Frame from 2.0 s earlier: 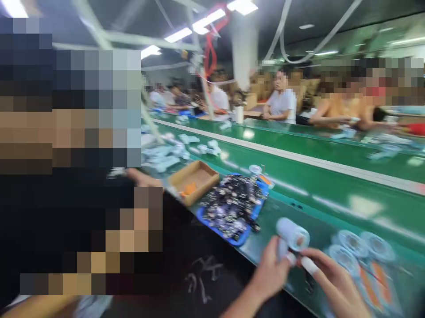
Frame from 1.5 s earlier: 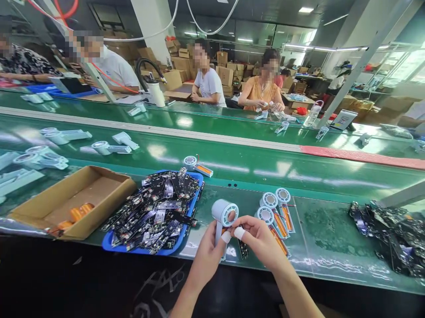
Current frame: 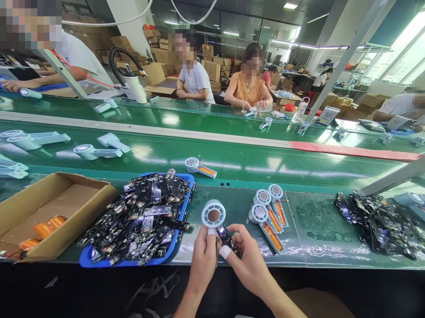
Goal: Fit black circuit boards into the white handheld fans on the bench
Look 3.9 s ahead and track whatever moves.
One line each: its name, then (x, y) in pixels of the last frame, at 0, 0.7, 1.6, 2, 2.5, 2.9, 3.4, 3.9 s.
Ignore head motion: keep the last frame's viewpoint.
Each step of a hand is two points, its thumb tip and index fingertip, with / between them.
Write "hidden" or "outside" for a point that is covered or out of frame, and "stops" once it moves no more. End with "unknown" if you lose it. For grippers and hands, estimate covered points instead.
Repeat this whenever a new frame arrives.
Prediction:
white handheld fan: (213, 224) (218, 221) (223, 216) (231, 215) (234, 207) stops
black circuit board: (226, 239) (223, 236) (231, 229) (232, 225) (207, 211) stops
white handheld fan: (264, 223) (264, 223) (264, 223) (264, 223) (262, 221) (256, 220) (249, 227) (244, 229)
black circuit board: hidden hidden hidden hidden (189, 219) (246, 245) (229, 234) (227, 233)
left hand: (216, 228)/(220, 230) (219, 225)/(220, 220) (223, 224)/(229, 223) (175, 227)/(183, 226) (178, 220)/(184, 225) (245, 235)/(246, 238) (232, 238)/(227, 238) (239, 229)/(238, 233)
right hand: (221, 245)/(224, 234) (229, 248)/(222, 221) (230, 238)/(229, 216) (240, 233)/(236, 216) (268, 230)/(262, 228) (259, 226)/(256, 227) (255, 241)/(246, 238) (253, 233)/(247, 228)

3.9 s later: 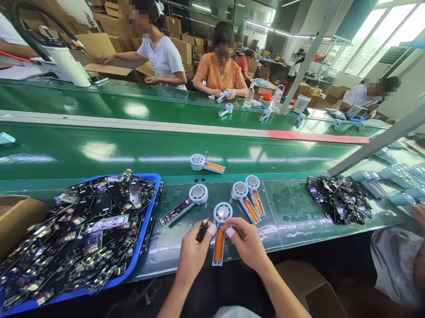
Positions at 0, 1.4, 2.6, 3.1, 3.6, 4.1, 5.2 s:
left hand: (215, 226)/(215, 229) (211, 234)/(211, 238) (204, 240)/(211, 240) (209, 227)/(208, 238) (208, 228)/(206, 240) (205, 234)/(210, 240) (204, 237)/(213, 239)
right hand: (230, 227)/(224, 223) (220, 233)/(214, 237) (210, 229)/(212, 237) (215, 229)/(211, 234) (217, 227)/(210, 231) (214, 226)/(212, 233) (214, 229)/(208, 233)

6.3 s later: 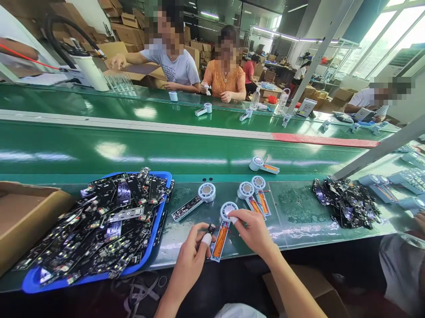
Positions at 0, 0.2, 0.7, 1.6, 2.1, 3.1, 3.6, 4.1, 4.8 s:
white handheld fan: (226, 223) (225, 222) (226, 223) (221, 223) (219, 224) (220, 223) (221, 223) (219, 223) (218, 226)
black circuit board: (209, 232) (208, 233) (206, 233) (206, 231) (205, 237) (206, 238) (205, 238) (206, 232) (201, 237)
left hand: (208, 235)/(209, 228) (208, 237)/(209, 231) (206, 237)/(211, 236) (205, 235)/(212, 232) (209, 234)/(218, 229) (206, 232)/(207, 227) (202, 241)/(210, 227) (204, 235)/(214, 224) (198, 239)/(206, 221)
right hand: (234, 218)/(224, 218) (223, 226)/(216, 220) (242, 234)/(234, 239) (223, 230)/(214, 228) (223, 237)/(216, 244) (217, 225)/(211, 230) (215, 227)/(212, 234) (216, 225)/(211, 226) (232, 223)/(226, 219)

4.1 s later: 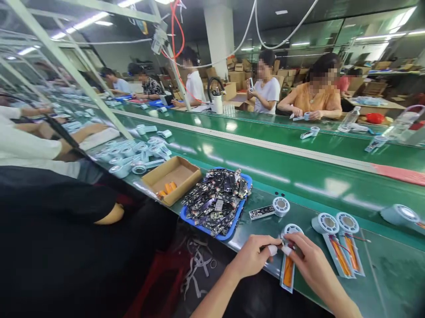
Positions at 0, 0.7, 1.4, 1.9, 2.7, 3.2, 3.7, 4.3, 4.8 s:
white handheld fan: (291, 246) (290, 248) (292, 248) (291, 248) (290, 245) (290, 242) (290, 242) (278, 238) (281, 240)
black circuit board: (277, 246) (271, 248) (274, 248) (269, 255) hidden hidden (315, 286) (304, 256) (294, 279)
left hand: (275, 248)/(286, 244) (269, 248)/(277, 236) (270, 253)/(280, 243) (274, 253)/(279, 247) (273, 253)/(288, 245) (273, 241)/(283, 249) (281, 237)/(291, 240) (284, 249)/(279, 236) (284, 246)/(282, 244)
right hand: (288, 246)/(282, 244) (308, 255)/(300, 246) (291, 252)/(281, 247) (288, 252)/(280, 252) unknown

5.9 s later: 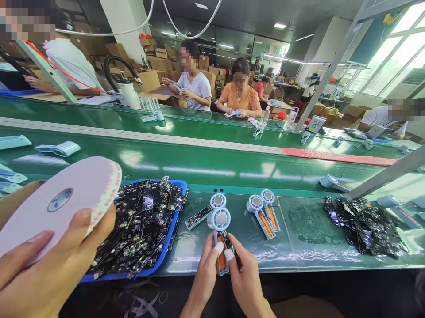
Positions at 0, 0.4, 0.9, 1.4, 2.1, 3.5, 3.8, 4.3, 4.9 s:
white handheld fan: (211, 208) (211, 208) (213, 208) (217, 202) (240, 162) (255, 166) stops
black circuit board: (199, 217) (199, 217) (209, 215) (220, 210) (243, 166) (259, 172) stops
white handheld fan: (220, 231) (222, 230) (230, 216) (223, 200) (248, 158) (263, 164) stops
black circuit board: (231, 250) (225, 246) (230, 230) (225, 207) hidden (265, 170) stops
white handheld fan: (260, 212) (260, 212) (260, 212) (260, 212) (260, 212) (253, 221) (240, 233) (239, 234) (239, 236)
black circuit board: hidden hidden hidden hidden hidden hidden (211, 243) (223, 247) (213, 241)
left hand: (220, 241)/(220, 230) (225, 238)/(225, 231) (205, 216)/(212, 217) (208, 220)/(218, 219) (209, 225)/(216, 223) unknown
right hand: (230, 253)/(225, 235) (234, 262)/(227, 231) (234, 229)/(235, 213) (226, 212)/(234, 199) (243, 165)/(251, 159) (258, 231)/(256, 222) (250, 240)/(244, 242) (252, 245)/(240, 234) (241, 245)/(230, 242)

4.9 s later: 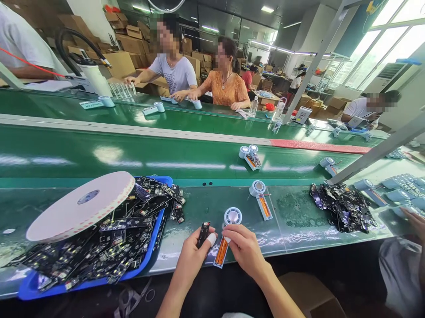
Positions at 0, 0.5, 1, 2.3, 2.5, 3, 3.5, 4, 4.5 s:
black circuit board: (203, 235) (210, 234) (205, 240) (205, 239) (206, 241) (208, 246) (206, 241) (211, 240) (213, 239)
left hand: (217, 234)/(215, 232) (222, 233)/(222, 233) (214, 236)/(215, 235) (212, 237)/(214, 241) (216, 238)/(217, 242) (214, 243)/(218, 243) (212, 241)/(214, 248) (208, 247)/(215, 239) (207, 245)/(219, 240)
right hand: (231, 236)/(220, 234) (228, 238)/(218, 227) (240, 227)/(233, 220) (226, 241)/(214, 241) (225, 241)/(214, 242) (222, 242)/(210, 242) (223, 237)/(215, 240) (221, 235)/(219, 242) (221, 235)/(216, 236)

